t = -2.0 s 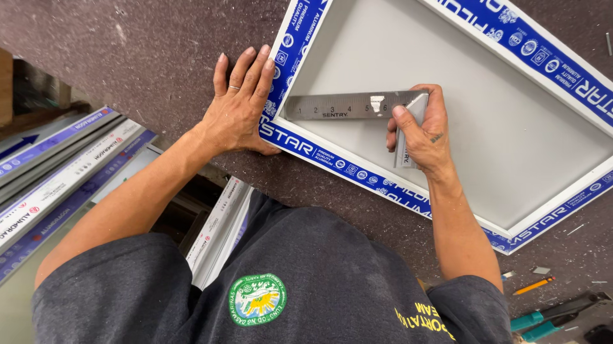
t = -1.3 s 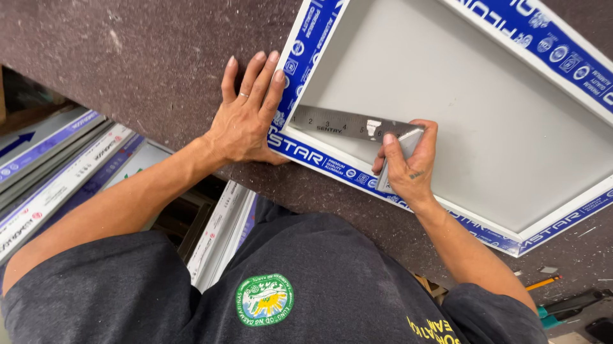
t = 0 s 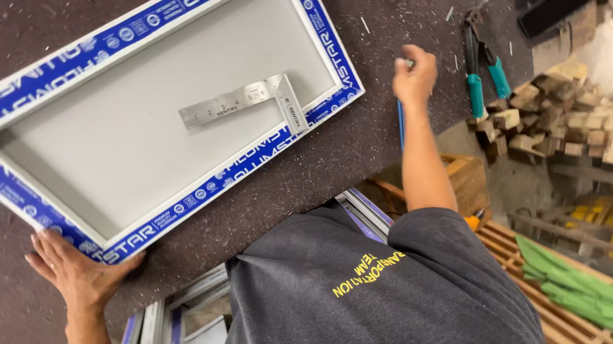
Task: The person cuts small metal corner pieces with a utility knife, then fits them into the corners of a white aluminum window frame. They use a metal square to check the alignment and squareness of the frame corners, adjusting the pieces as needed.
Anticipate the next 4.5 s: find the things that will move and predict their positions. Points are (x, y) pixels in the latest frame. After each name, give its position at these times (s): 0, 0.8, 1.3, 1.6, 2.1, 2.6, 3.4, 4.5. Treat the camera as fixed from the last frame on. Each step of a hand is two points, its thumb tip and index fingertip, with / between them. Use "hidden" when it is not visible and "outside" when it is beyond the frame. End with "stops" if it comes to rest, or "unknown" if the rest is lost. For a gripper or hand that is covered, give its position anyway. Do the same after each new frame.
steel try square: (257, 94) (257, 94) (257, 94) (257, 94) (300, 104) (185, 139) (146, 151) (183, 43)
white aluminum window frame with blue tape: (168, 119) (168, 119) (168, 119) (168, 119) (168, 119) (168, 119) (176, 120) (181, 124)
small metal corner piece: (409, 64) (174, 178) (142, 197) hidden hidden hidden hidden hidden
left hand: (139, 254)/(39, 233) (165, 224)/(80, 180) (170, 222)/(95, 178) (176, 221)/(112, 180) (193, 223)/(157, 195) (196, 230)/(115, 188) (196, 226)/(118, 187) (184, 230)/(113, 193)
right hand: (400, 61)/(406, 47) (187, 176)/(185, 170) (148, 196)/(144, 194) (237, 130)/(234, 117) (326, 120)/(339, 95) (227, 123)/(223, 110) (189, 136)/(190, 120) (253, 45)/(255, 39)

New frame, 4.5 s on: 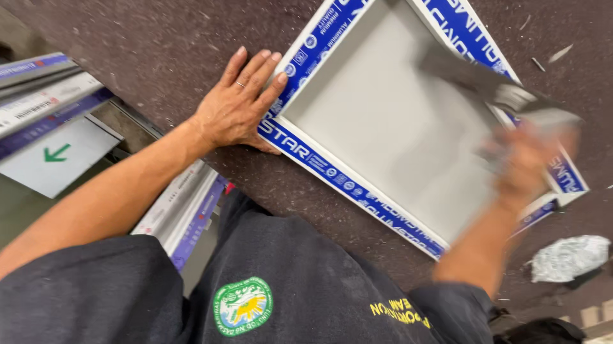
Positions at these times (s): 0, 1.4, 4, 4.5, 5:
steel try square: (508, 96) (396, 103) outside stops
white aluminum window frame with blue tape: (412, 124) (432, 135) hidden hidden (495, 322)
right hand: (510, 139)/(512, 134) (417, 109)/(437, 98) (390, 275)/(400, 278) stops

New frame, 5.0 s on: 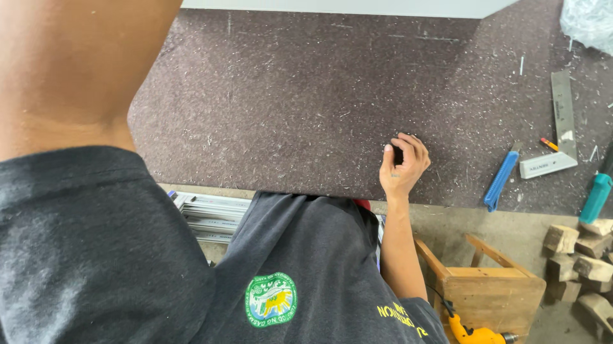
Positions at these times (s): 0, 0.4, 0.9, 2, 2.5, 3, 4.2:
white aluminum window frame with blue tape: (345, 7) outside (413, 83) (375, 249) (375, 249) hidden hidden
left hand: (286, 59)/(268, 19) (275, 78)/(264, 30) (326, 150)/(338, 110) (290, 178)/(295, 158) (294, 189)/(298, 170) (267, 183)/(265, 167) (300, 230)/(305, 214)
right hand: (388, 147)/(393, 142) (398, 142)/(403, 138) (392, 226)/(396, 223) (296, 268)/(294, 263) (291, 287)/(288, 282) (298, 276)/(294, 270) (342, 309)/(337, 297)

